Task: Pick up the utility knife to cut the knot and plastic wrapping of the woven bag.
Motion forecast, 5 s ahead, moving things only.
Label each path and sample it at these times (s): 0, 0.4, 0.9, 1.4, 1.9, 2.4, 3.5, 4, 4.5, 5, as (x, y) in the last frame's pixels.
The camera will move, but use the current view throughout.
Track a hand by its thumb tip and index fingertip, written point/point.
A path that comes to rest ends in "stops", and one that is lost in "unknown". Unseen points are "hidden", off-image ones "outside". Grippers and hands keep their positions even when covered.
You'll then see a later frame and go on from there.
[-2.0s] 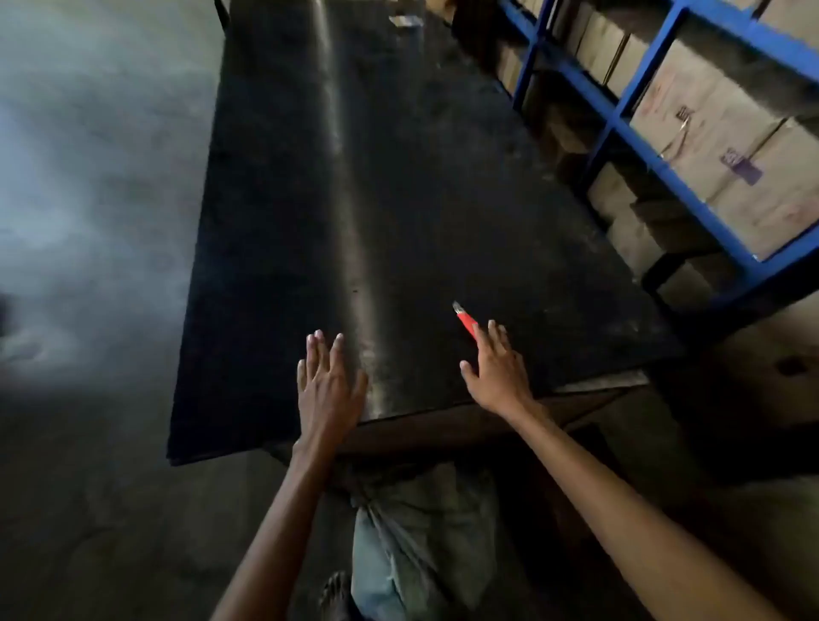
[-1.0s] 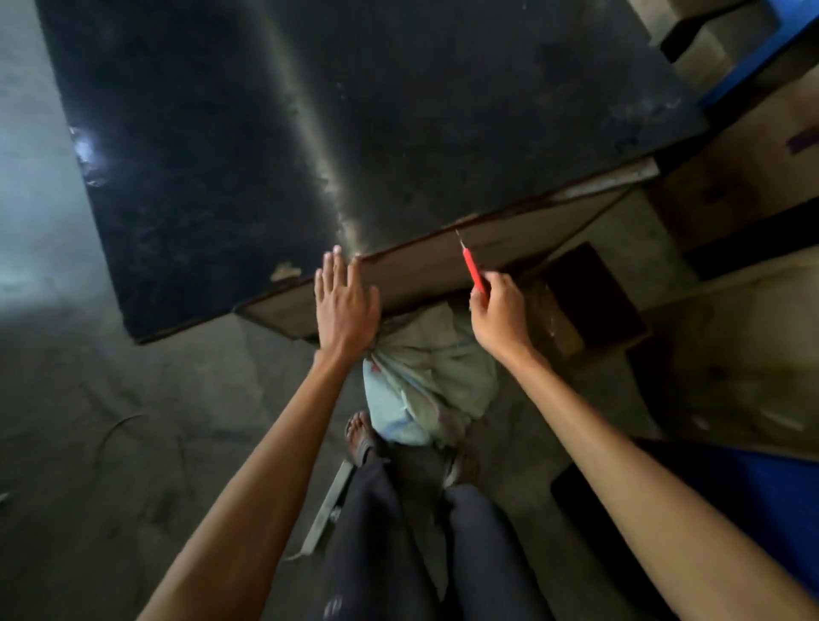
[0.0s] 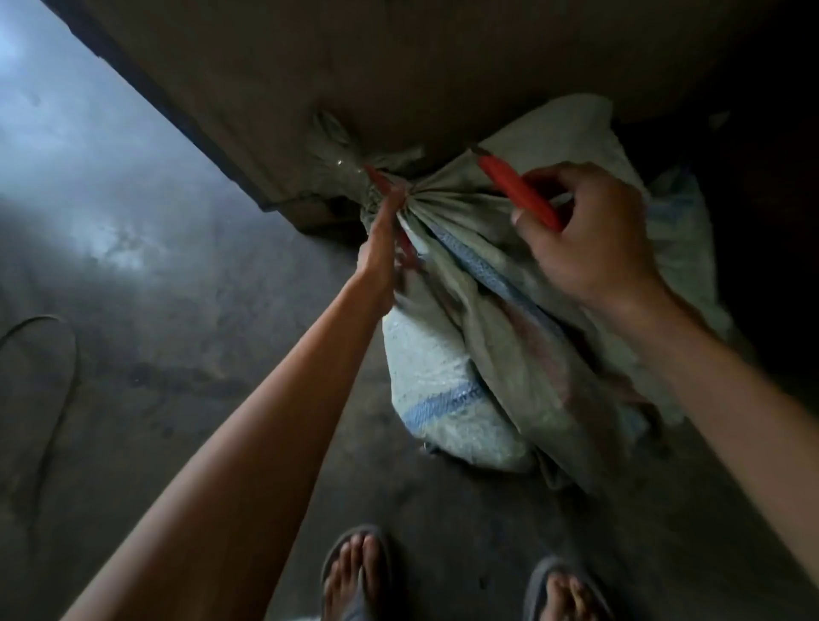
red utility knife: (521, 192) (526, 118) outside outside outside outside (724, 509) outside outside outside
pale green woven bag: (525, 314) (534, 339) (548, 413) (550, 423) (546, 445) (544, 448) (549, 457) (566, 450) (549, 434) (530, 388)
left hand: (405, 184)/(415, 223) (406, 155)/(424, 172) (493, 139)/(526, 230) (504, 168)/(517, 256) (526, 179)/(509, 295) (481, 200)/(467, 279) (427, 203)/(466, 337) (452, 172)/(480, 335) (451, 192)/(467, 329) (475, 180)/(469, 206)
right hand: (509, 205)/(518, 182) (511, 153)/(524, 117) (802, 481)/outside (740, 569)/outside outside outside/(808, 483) (636, 563)/(742, 477) (744, 527)/outside outside outside

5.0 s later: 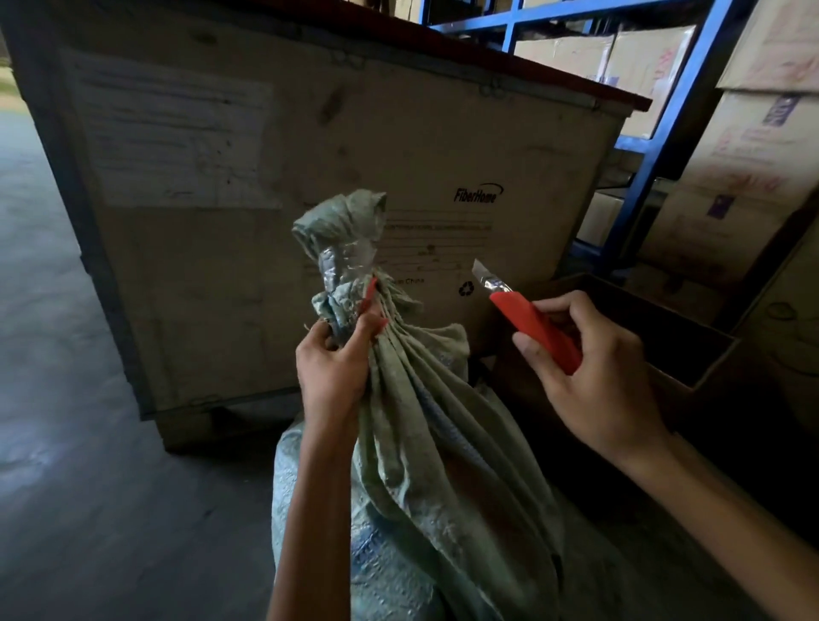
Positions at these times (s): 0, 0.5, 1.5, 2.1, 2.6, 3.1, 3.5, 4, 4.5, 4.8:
red utility knife: (530, 323) (495, 332) (495, 351) (503, 337) (505, 322) (507, 318) (504, 322) (512, 339) (541, 330) (541, 330)
pale green woven bag: (422, 467) (419, 449) (428, 455) (433, 450) (441, 447) (451, 454) (422, 443) (423, 445) (421, 444) (416, 450)
left hand: (377, 309)/(373, 326) (373, 306)/(357, 305) (361, 288)/(383, 289) (346, 263)/(357, 269) (404, 255)/(417, 311) (405, 255)/(420, 306) (381, 267)/(392, 303) (403, 269)/(409, 288) (402, 300)/(382, 292) (390, 306)/(358, 296)
right hand: (517, 336)/(534, 313) (485, 353)/(494, 312) (482, 371)/(490, 330) (489, 355)/(505, 317) (488, 333)/(509, 310) (483, 331)/(504, 307) (489, 347)/(508, 312) (497, 366)/(515, 326) (530, 353)/(542, 320) (527, 343)/(540, 316)

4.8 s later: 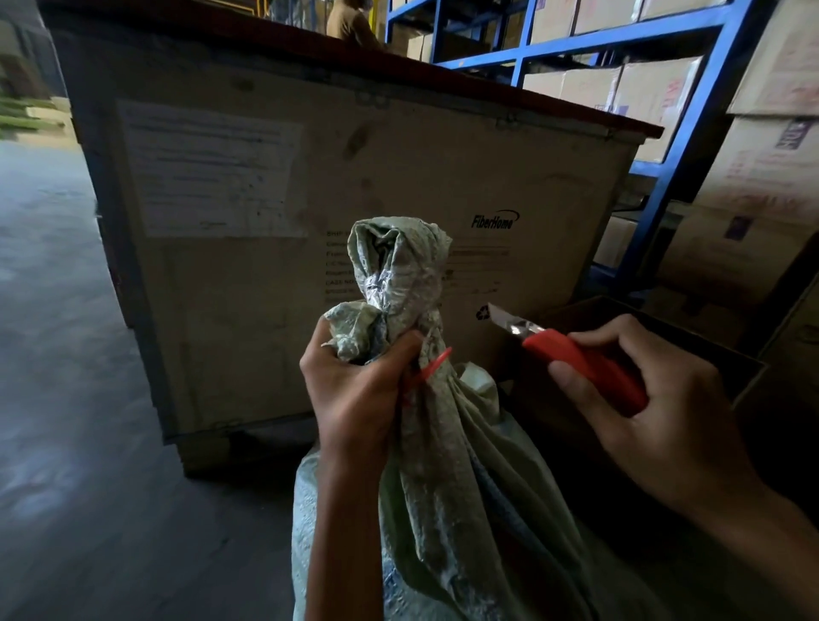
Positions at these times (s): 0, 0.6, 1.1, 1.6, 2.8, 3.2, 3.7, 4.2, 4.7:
red utility knife: (572, 359) (564, 375) (571, 383) (567, 387) (565, 396) (562, 395) (576, 382) (575, 377) (612, 337)
pale green woven bag: (445, 480) (455, 494) (465, 508) (471, 511) (471, 521) (468, 525) (471, 520) stops
left hand: (418, 334)/(386, 324) (434, 355)/(417, 348) (456, 374)/(450, 367) (473, 376)/(461, 357) (450, 388)/(442, 386) (461, 393)/(454, 383) (454, 387)/(441, 377) (451, 381)/(436, 386) (455, 347)/(442, 375)
right hand: (559, 372)/(569, 344) (541, 383)/(561, 359) (551, 389)/(569, 373) (547, 390)/(568, 377) (542, 402)/(560, 387) (541, 398)/(560, 387) (551, 383)/(581, 378) (551, 381)/(580, 373) (568, 355)/(576, 371)

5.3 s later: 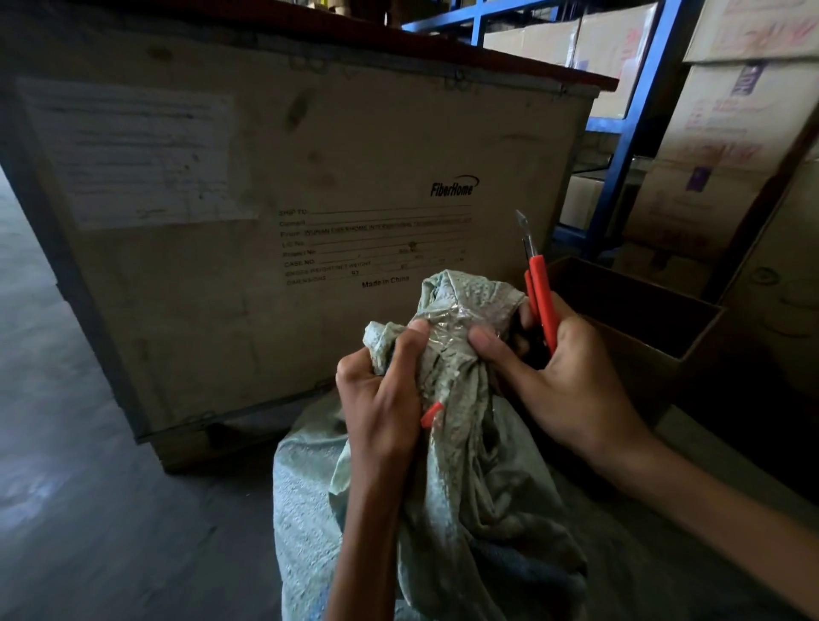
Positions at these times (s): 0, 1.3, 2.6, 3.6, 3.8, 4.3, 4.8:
red utility knife: (540, 288) (502, 369) (511, 375) (507, 373) (507, 370) (516, 365) (495, 362)
pale green woven bag: (442, 487) (419, 488) (422, 493) (428, 490) (430, 490) (425, 491) (428, 478)
left hand: (419, 325)/(422, 373) (374, 312)/(358, 383) (378, 317)/(348, 391) (380, 317)/(352, 391) (381, 314)/(349, 390) (370, 313)/(343, 385) (364, 324)/(375, 338)
right hand: (473, 331)/(521, 338) (483, 373)/(514, 381) (486, 381)/(522, 389) (478, 371)/(520, 392) (478, 370)/(516, 381) (486, 362)/(525, 379) (471, 355)/(511, 386)

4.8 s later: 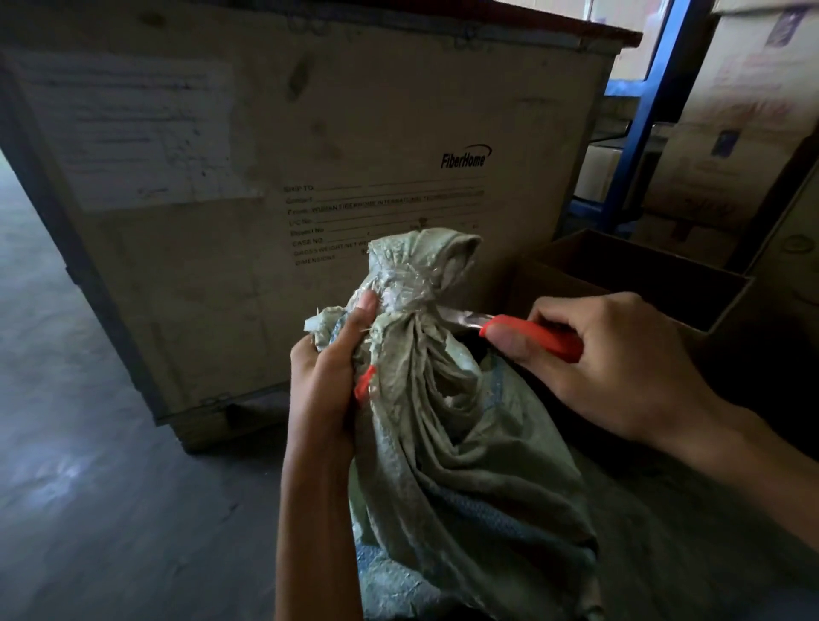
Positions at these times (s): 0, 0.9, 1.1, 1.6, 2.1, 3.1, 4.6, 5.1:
red utility knife: (520, 334) (627, 241) (624, 244) (596, 252) (588, 251) (588, 314) (560, 318) (576, 321)
pale green woven bag: (448, 455) (481, 447) (481, 459) (477, 462) (473, 446) (483, 434) hidden hidden
left hand: (378, 298)/(390, 313) (445, 284)/(500, 284) (548, 367)/(530, 342) (511, 365)/(515, 337) (508, 321)/(514, 302) (488, 304)/(457, 360) unknown
right hand: (495, 327)/(535, 359) (532, 270)/(531, 277) (532, 273)/(530, 275) (532, 267)/(518, 279) (540, 260)/(524, 294) (557, 320)/(601, 348) (542, 316)/(564, 357) (541, 322)/(581, 359)

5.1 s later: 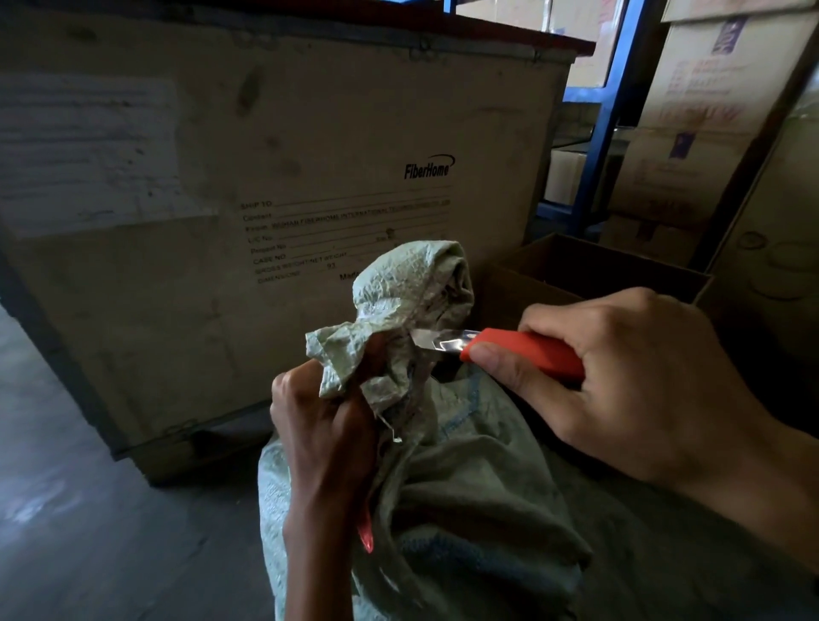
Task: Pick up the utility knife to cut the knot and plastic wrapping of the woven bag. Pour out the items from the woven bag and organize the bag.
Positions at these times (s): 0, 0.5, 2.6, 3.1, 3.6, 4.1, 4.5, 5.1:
red utility knife: (508, 350) (514, 336) (540, 446) outside outside hidden hidden hidden
pale green woven bag: hidden (429, 477) hidden hidden (422, 504) (437, 389) (423, 363) (426, 384)
right hand: (480, 348)/(532, 378) (479, 326)/(531, 359) (527, 467)/(553, 440) outside (620, 600)/(636, 595) (420, 235)/(402, 221) (453, 281)/(421, 257) (467, 234)/(440, 247)

